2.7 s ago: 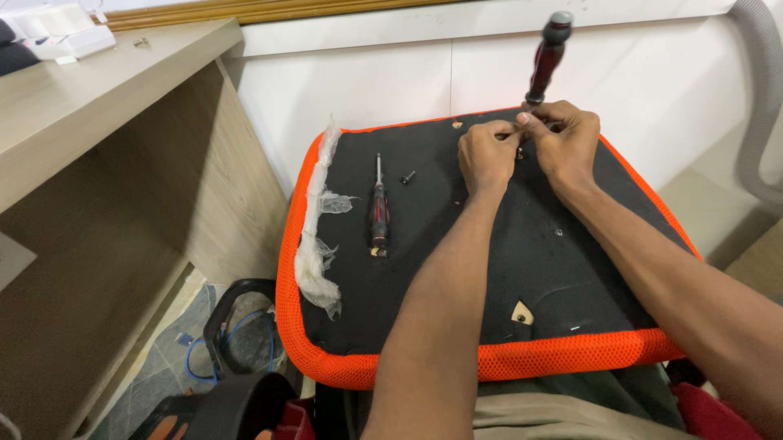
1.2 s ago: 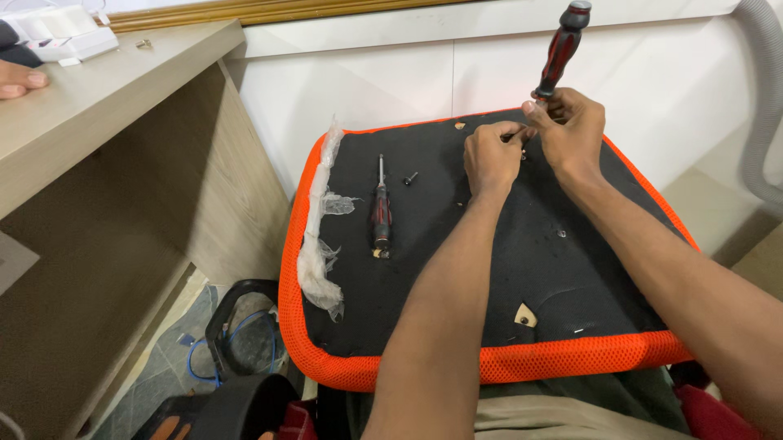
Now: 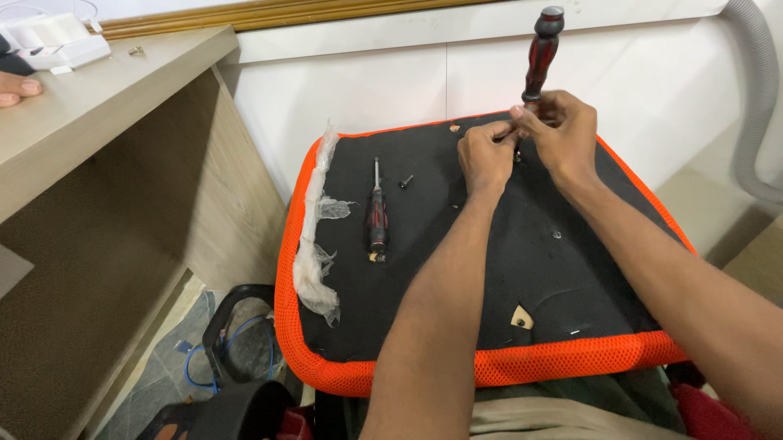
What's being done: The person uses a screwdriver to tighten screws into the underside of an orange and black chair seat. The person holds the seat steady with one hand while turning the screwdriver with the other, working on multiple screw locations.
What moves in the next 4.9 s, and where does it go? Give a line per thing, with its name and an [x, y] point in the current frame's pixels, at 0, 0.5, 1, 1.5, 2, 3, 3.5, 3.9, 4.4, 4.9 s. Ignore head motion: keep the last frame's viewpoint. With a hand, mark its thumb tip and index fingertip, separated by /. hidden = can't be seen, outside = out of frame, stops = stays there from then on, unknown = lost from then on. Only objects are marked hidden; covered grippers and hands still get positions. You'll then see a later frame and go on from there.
red and black screwdriver with silver cap: [538, 66] [530, 67] [526, 65] [531, 71] [549, 67] [558, 70] [532, 67] [543, 63] stops
right hand: [515, 108]/[525, 106] [518, 114]/[523, 112] [522, 113]/[517, 113] [516, 117]/[520, 113] [526, 116]/[525, 108] [525, 96]/[531, 92] [518, 95]/[523, 78] [537, 90]/[531, 79] [522, 85]/[530, 81] [537, 78]/[528, 71]

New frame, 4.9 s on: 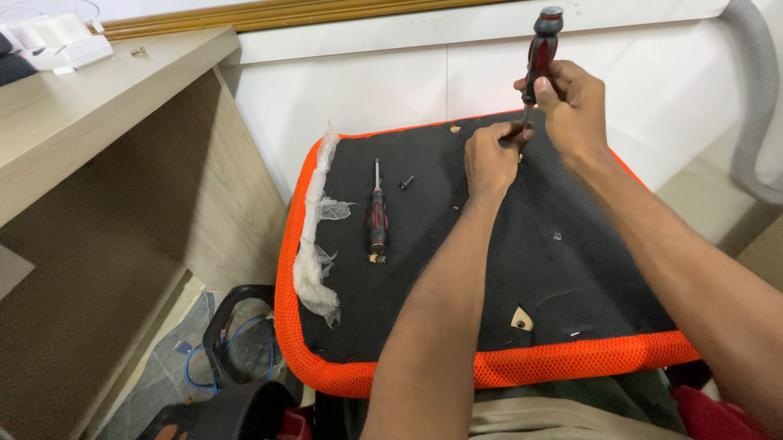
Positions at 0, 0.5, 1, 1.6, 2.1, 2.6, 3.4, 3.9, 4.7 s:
right hand: [538, 80]/[529, 72] [533, 85]/[530, 68] [529, 90]/[532, 72] [524, 91]/[525, 79] [534, 85]/[530, 74] [541, 81]/[528, 70] [529, 88]/[533, 73] [533, 88]/[539, 71] [532, 88]/[554, 60]

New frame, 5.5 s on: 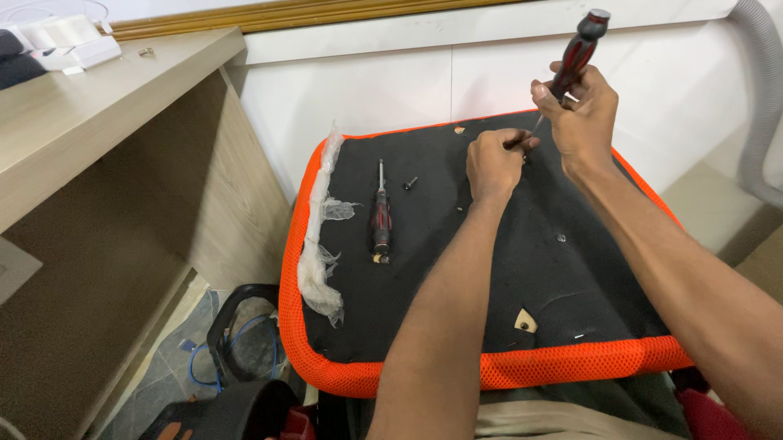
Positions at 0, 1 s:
red and black screwdriver with silver cap: [571, 67] [615, 89]
left hand: [527, 139]/[529, 138] [503, 132]/[506, 126]
right hand: [536, 89]/[554, 71] [588, 58]/[563, 88]

